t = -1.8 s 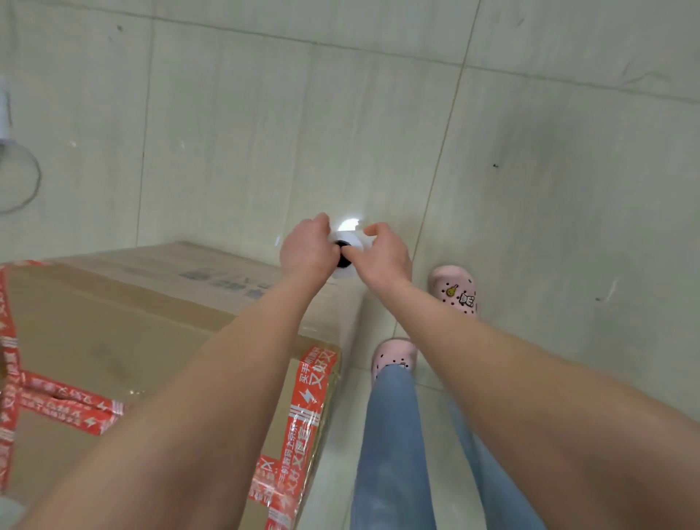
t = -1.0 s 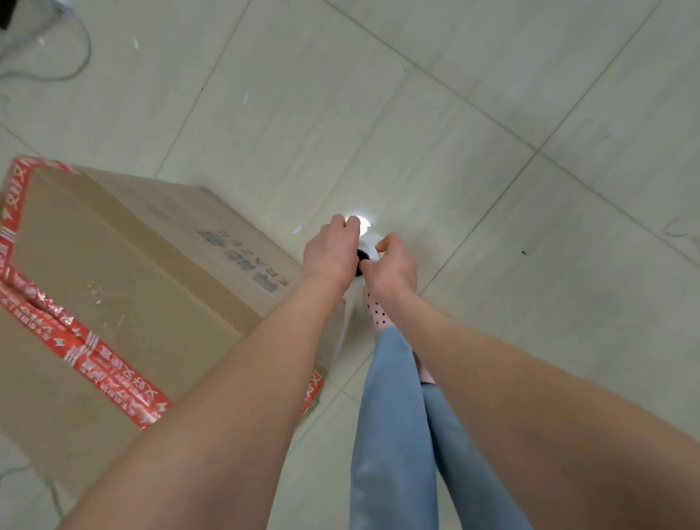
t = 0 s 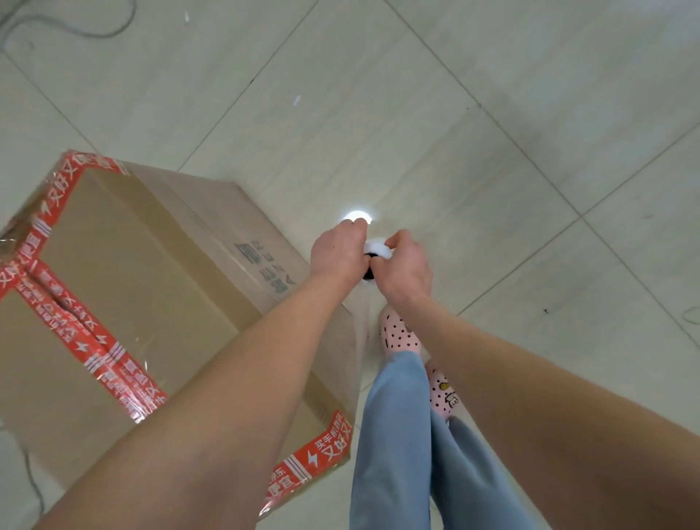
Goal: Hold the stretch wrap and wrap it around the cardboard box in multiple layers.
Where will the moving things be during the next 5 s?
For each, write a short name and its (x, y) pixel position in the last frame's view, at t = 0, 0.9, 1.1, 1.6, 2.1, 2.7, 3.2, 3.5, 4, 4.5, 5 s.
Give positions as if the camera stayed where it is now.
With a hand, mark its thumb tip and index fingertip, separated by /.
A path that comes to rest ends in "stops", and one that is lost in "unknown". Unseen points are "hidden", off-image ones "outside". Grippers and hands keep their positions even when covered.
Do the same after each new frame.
roll of clear stretch wrap: (371, 263) (329, 212) (316, 184) (296, 161) (245, 142) (223, 111) (190, 106) (168, 102) (127, 100) (81, 89) (78, 96)
left hand: (357, 248)/(357, 239) (318, 195)/(313, 194) (302, 188)/(297, 195) (277, 150)/(278, 150) (237, 146)/(235, 162) (201, 108)/(198, 111) (174, 102)/(171, 91) (150, 93)/(149, 96) (113, 101)/(110, 98) (74, 101)/(71, 108) (61, 100)/(56, 98)
right hand: (379, 257)/(386, 246) (333, 201)/(338, 189) (322, 170)/(332, 159) (298, 148)/(300, 139) (246, 128)/(257, 121) (225, 99)/(221, 89) (190, 94)/(186, 88) (163, 81)/(163, 78) (124, 90)/(129, 81) (72, 74)/(73, 71) (72, 91)/(65, 89)

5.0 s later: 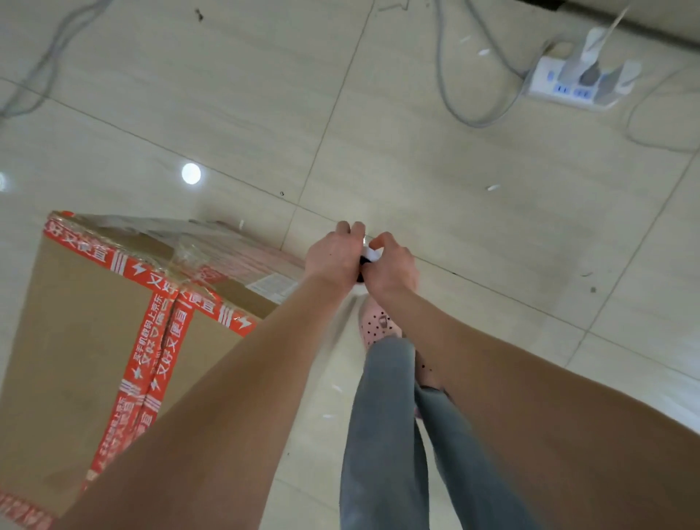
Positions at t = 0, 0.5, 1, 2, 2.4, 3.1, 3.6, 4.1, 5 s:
roll of clear stretch wrap: (364, 266) (328, 221) (303, 213) (262, 178) (212, 152) (199, 143) (153, 157) (117, 155) (89, 169)
left hand: (353, 252)/(353, 232) (313, 213)/(306, 211) (292, 202)/(300, 196) (241, 163)/(243, 162) (206, 157)/(204, 174) (183, 146)/(182, 150) (149, 160)/(140, 171) (105, 163)/(111, 169) (82, 177)/(91, 184)
right hand: (367, 261)/(366, 244) (338, 214)/(347, 199) (307, 208)/(307, 191) (262, 170)/(265, 157) (209, 139)/(218, 128) (194, 133)/(194, 123) (147, 146)/(151, 138) (103, 137)/(114, 125) (71, 152)/(88, 144)

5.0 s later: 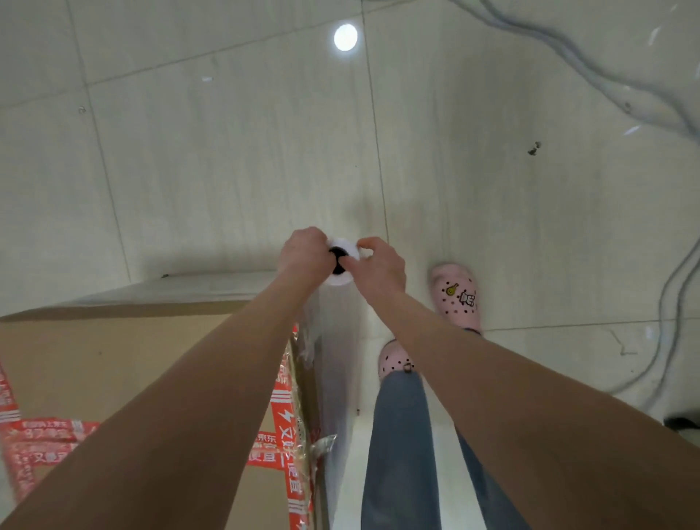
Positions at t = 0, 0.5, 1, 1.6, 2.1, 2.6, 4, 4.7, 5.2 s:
roll of clear stretch wrap: (338, 261) (293, 244) (293, 243) (261, 215) (214, 196) (204, 207) (132, 219) (92, 235) (54, 237)
left hand: (325, 253)/(322, 257) (294, 248)/(287, 259) (277, 234)/(278, 221) (255, 218)/(241, 214) (208, 204)/(202, 213) (191, 203)/(184, 192) (126, 226)/(127, 230) (82, 239)/(80, 235) (52, 241)/(73, 251)
right hand: (346, 253)/(360, 239) (299, 233)/(304, 222) (298, 232)/(302, 219) (262, 205)/(262, 188) (204, 184)/(219, 168) (199, 192)/(205, 185) (117, 209)/(133, 189) (78, 225)/(87, 222) (40, 230)/(51, 219)

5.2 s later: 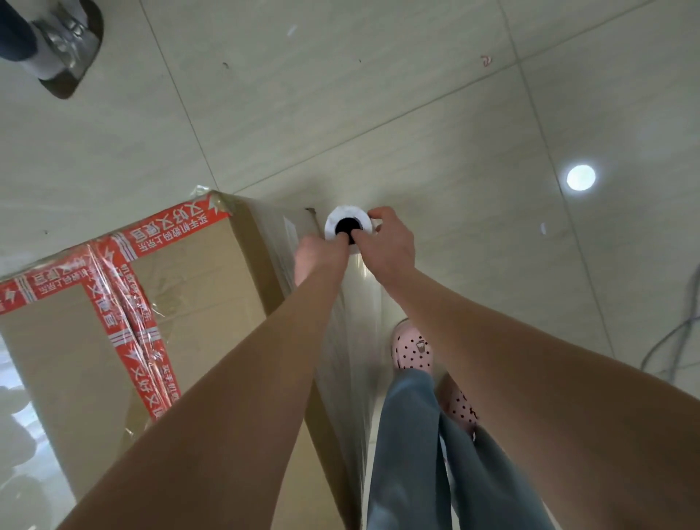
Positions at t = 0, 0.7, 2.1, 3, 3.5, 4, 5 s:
roll of clear stretch wrap: (349, 229) (347, 210) (282, 147) (216, 137) (201, 124) (172, 124) (119, 131)
left hand: (344, 230)/(338, 245) (329, 195)/(330, 189) (262, 145)/(264, 146) (206, 139)/(201, 145) (180, 122)/(181, 122) (158, 125)/(154, 117) (110, 135)/(106, 135)
right hand: (356, 228)/(368, 215) (352, 199)/(361, 185) (280, 143)/(299, 140) (217, 126)/(225, 117) (194, 108)/(211, 92) (169, 113)/(175, 107) (110, 119)/(111, 121)

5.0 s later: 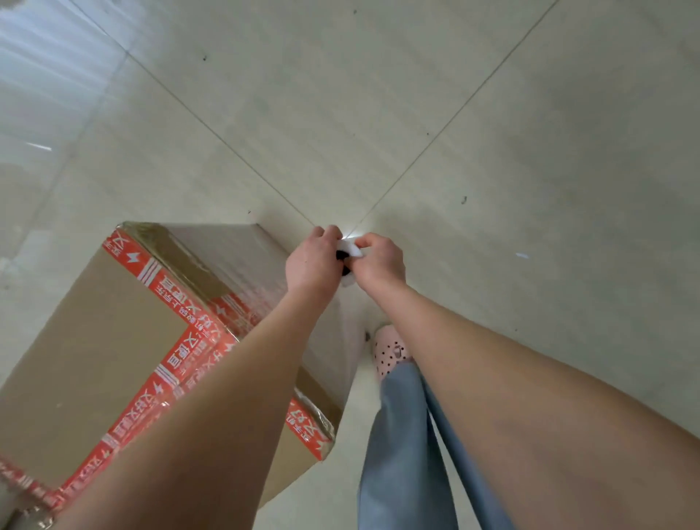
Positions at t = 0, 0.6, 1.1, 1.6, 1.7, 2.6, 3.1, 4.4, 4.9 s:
roll of clear stretch wrap: (345, 261) (296, 218) (272, 216) (239, 182) (239, 184) (199, 164) (192, 159) (117, 174) (101, 178)
left hand: (336, 254)/(335, 235) (288, 218)/(279, 231) (262, 207)/(261, 191) (227, 186)/(226, 201) (229, 189)/(231, 206) (185, 163)/(185, 164) (182, 159)/(176, 153) (116, 180)/(135, 195) (88, 183)/(86, 186)
right hand: (350, 257)/(350, 244) (290, 226)/(322, 207) (274, 216)/(277, 208) (237, 182)/(260, 166) (234, 184)/(251, 172) (201, 150)/(201, 147) (184, 144)/(188, 143) (112, 164)/(117, 155) (90, 167)/(93, 162)

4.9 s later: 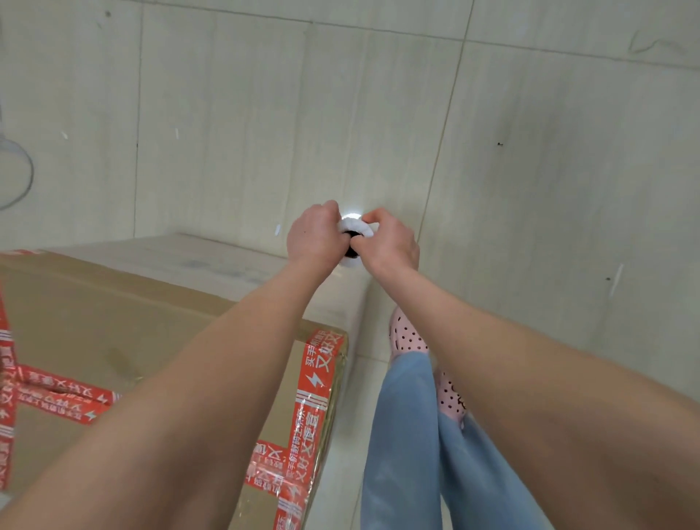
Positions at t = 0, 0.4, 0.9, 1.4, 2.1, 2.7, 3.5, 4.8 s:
roll of clear stretch wrap: (352, 243) (317, 221) (311, 212) (260, 182) (223, 168) (191, 168) (143, 170) (32, 169)
left hand: (338, 228)/(333, 224) (312, 223)/(297, 227) (295, 202)/(291, 199) (261, 184)/(252, 191) (208, 174)/(208, 181) (168, 157)/(167, 145) (122, 169)/(122, 158) (23, 179)/(23, 187)
right hand: (359, 237)/(362, 219) (328, 218)/(332, 204) (320, 198)/(319, 184) (267, 168)/(266, 170) (213, 150)/(230, 140) (181, 157)/(190, 147) (137, 163)/(136, 154) (24, 153)/(30, 150)

